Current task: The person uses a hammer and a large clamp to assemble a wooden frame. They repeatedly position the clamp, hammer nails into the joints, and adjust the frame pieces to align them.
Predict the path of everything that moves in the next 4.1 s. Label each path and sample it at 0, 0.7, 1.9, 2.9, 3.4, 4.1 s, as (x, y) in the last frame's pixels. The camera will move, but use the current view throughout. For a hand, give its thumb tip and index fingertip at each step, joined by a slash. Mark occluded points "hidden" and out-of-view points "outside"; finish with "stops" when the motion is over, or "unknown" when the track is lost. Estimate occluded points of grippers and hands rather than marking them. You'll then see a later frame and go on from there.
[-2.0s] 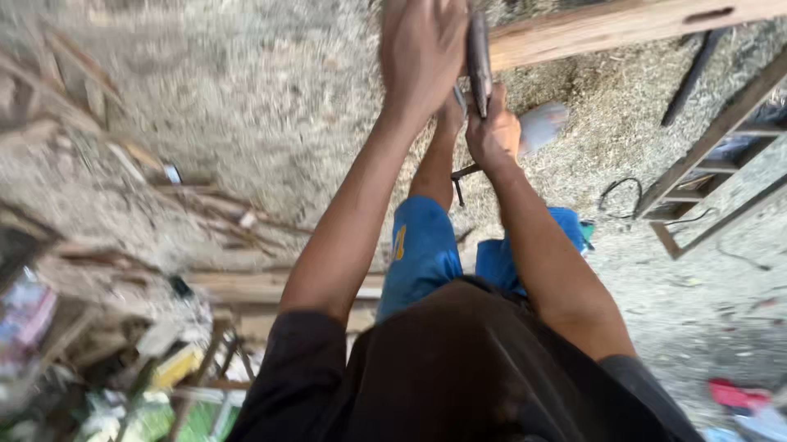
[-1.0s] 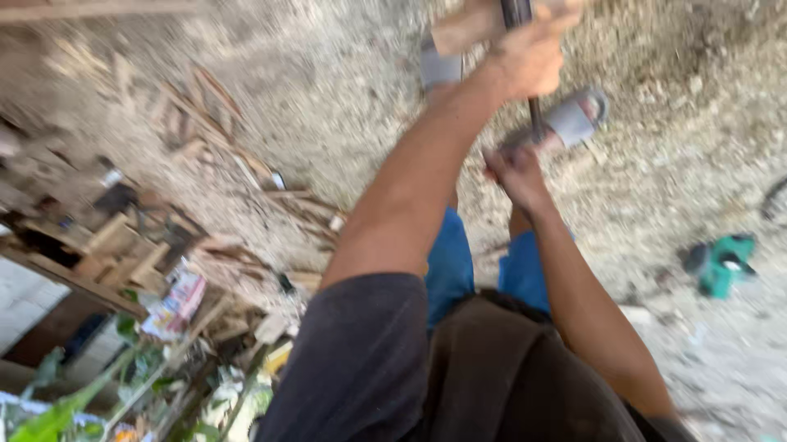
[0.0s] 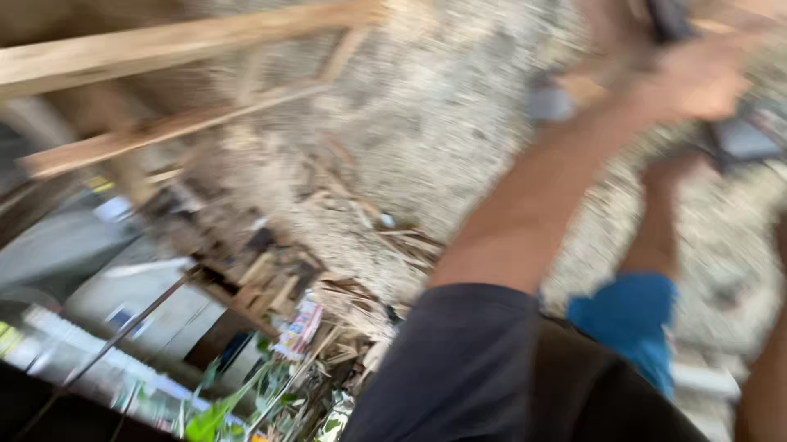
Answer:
long metal bar clamp: (668, 22) (661, 3) (679, 32) (667, 11) (669, 17) outside
left hand: (713, 90)/(695, 93) (694, 91)/(673, 94) (721, 97)/(680, 97) (711, 114)/(670, 107) (699, 109)/(672, 105) (678, 91)/(676, 82)
right hand: (737, 171)/(733, 166) (635, 207)/(649, 213) outside (725, 150)/(712, 133) (713, 163)/(677, 173) (742, 166)/(730, 168)

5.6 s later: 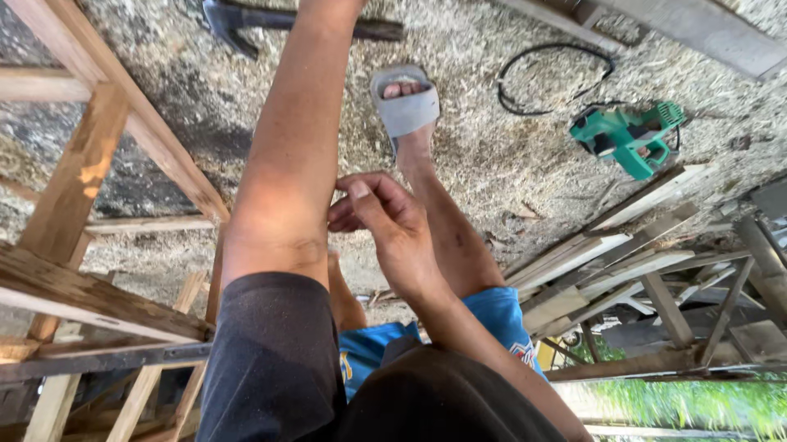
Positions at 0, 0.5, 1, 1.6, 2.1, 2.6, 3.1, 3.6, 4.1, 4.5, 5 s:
claw hammer with black handle: (283, 21) (283, 21) (305, 144) (326, 260) (279, 349) (244, 379) (173, 412) (191, 364) (191, 379) (204, 380) (198, 423)
right hand: (361, 186)/(339, 185) (378, 115)/(383, 101) (378, 122)/(388, 115) (380, 276)/(390, 276) (333, 361)/(340, 360) (291, 382)/(298, 382) (211, 425)/(230, 401) (207, 383)/(234, 364) (213, 397)/(239, 370) (223, 385)/(246, 362) (216, 410)/(234, 385)

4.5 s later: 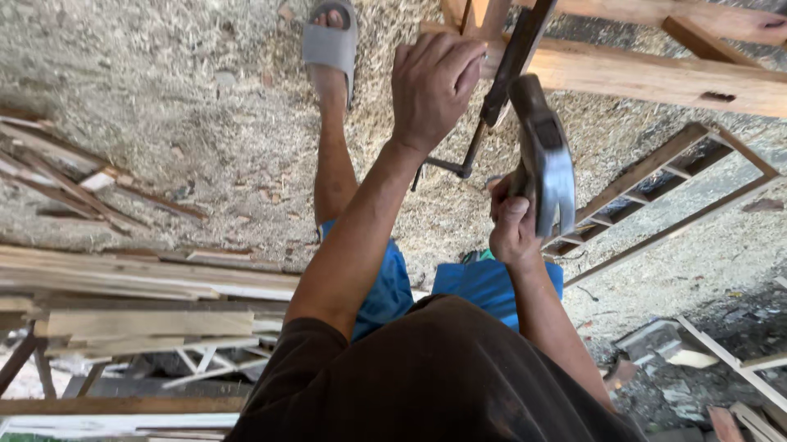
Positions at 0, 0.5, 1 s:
claw hammer with black handle: (536, 160) (562, 208) (503, 95)
left hand: (482, 55)/(481, 42) (424, 40)/(416, 34) (429, 31)/(411, 28)
right hand: (512, 181)/(495, 181) (519, 200)/(507, 193) (507, 153)/(501, 165)

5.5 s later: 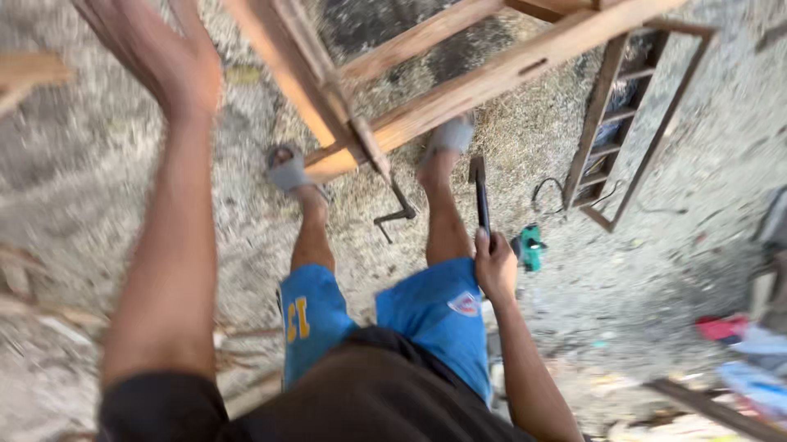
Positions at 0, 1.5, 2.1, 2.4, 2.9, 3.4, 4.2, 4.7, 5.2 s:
long metal bar clamp: (330, 86) outside (279, 4) (283, 13) (305, 48) (281, 8) (327, 72) (422, 58) (633, 144)
claw hammer with black handle: (481, 196) hidden hidden hidden hidden hidden hidden hidden (533, 168)
right hand: (480, 228)/(483, 240) (366, 170)/(341, 193) (396, 180)/(347, 205) (396, 180)/(343, 199) (416, 204)/(408, 219) (388, 164)/(390, 176) (412, 201)/(425, 213) (544, 173)/(540, 173) (545, 229)/(532, 229)

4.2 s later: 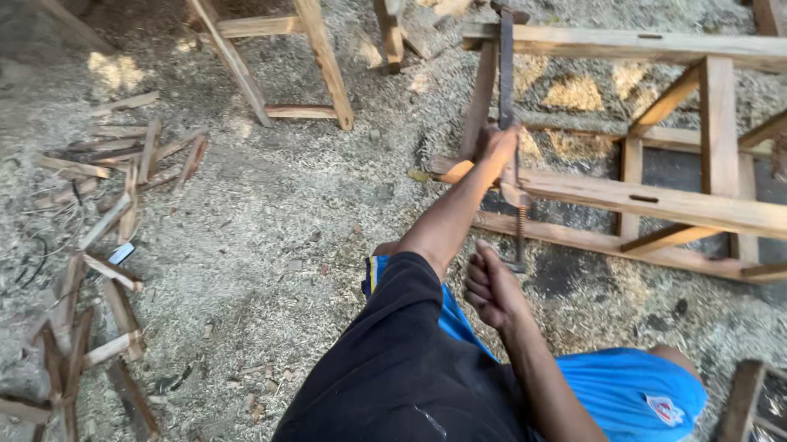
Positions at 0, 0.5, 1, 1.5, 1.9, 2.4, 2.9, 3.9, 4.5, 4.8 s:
long metal bar clamp: (505, 110) (571, 146) outside outside outside hidden hidden hidden outside outside
wooden frame with mortise slots: (664, 147) (664, 147) (664, 147) (664, 147) (664, 147) (664, 147) (664, 147) (671, 195) (667, 195) (682, 226)
left hand: (522, 119)/(519, 137) (615, 203)/(624, 206) outside outside outside (708, 241)/(713, 232) (457, 193)/(455, 198) (478, 112)/(446, 84) (506, 223)/(528, 194) (512, 252)/(531, 226)
right hand: (486, 244)/(488, 268) (632, 371)/(626, 389) outside outside outside outside (729, 368)/(743, 366) (693, 225)/(749, 226) (705, 286)/(715, 265) (725, 325)/(747, 308)

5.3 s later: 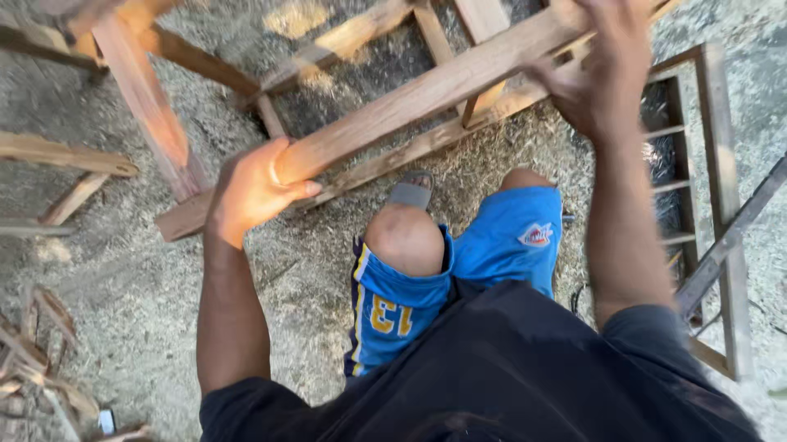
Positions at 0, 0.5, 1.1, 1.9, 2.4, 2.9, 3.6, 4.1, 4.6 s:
long metal bar clamp: (732, 239) (732, 239) (732, 239) (732, 239) (734, 267) (735, 282) (749, 305) (734, 293) (759, 229)
wooden frame with mortise slots: (406, 68) (399, 65) (423, 96) (394, 46) (358, 75) (376, 59) (378, 49) stops
left hand: (317, 189)/(295, 148) (135, 106)/(106, 107) (235, 158)/(239, 172) (222, 88)/(216, 114) (198, 85)/(174, 92) (201, 83)/(194, 94) (723, 294)/(700, 304) (764, 341)/(724, 356) (774, 276)/(733, 268)
right hand: (538, 54)/(575, 0) (470, 40)/(473, 55) (506, 6)/(514, 31) unknown

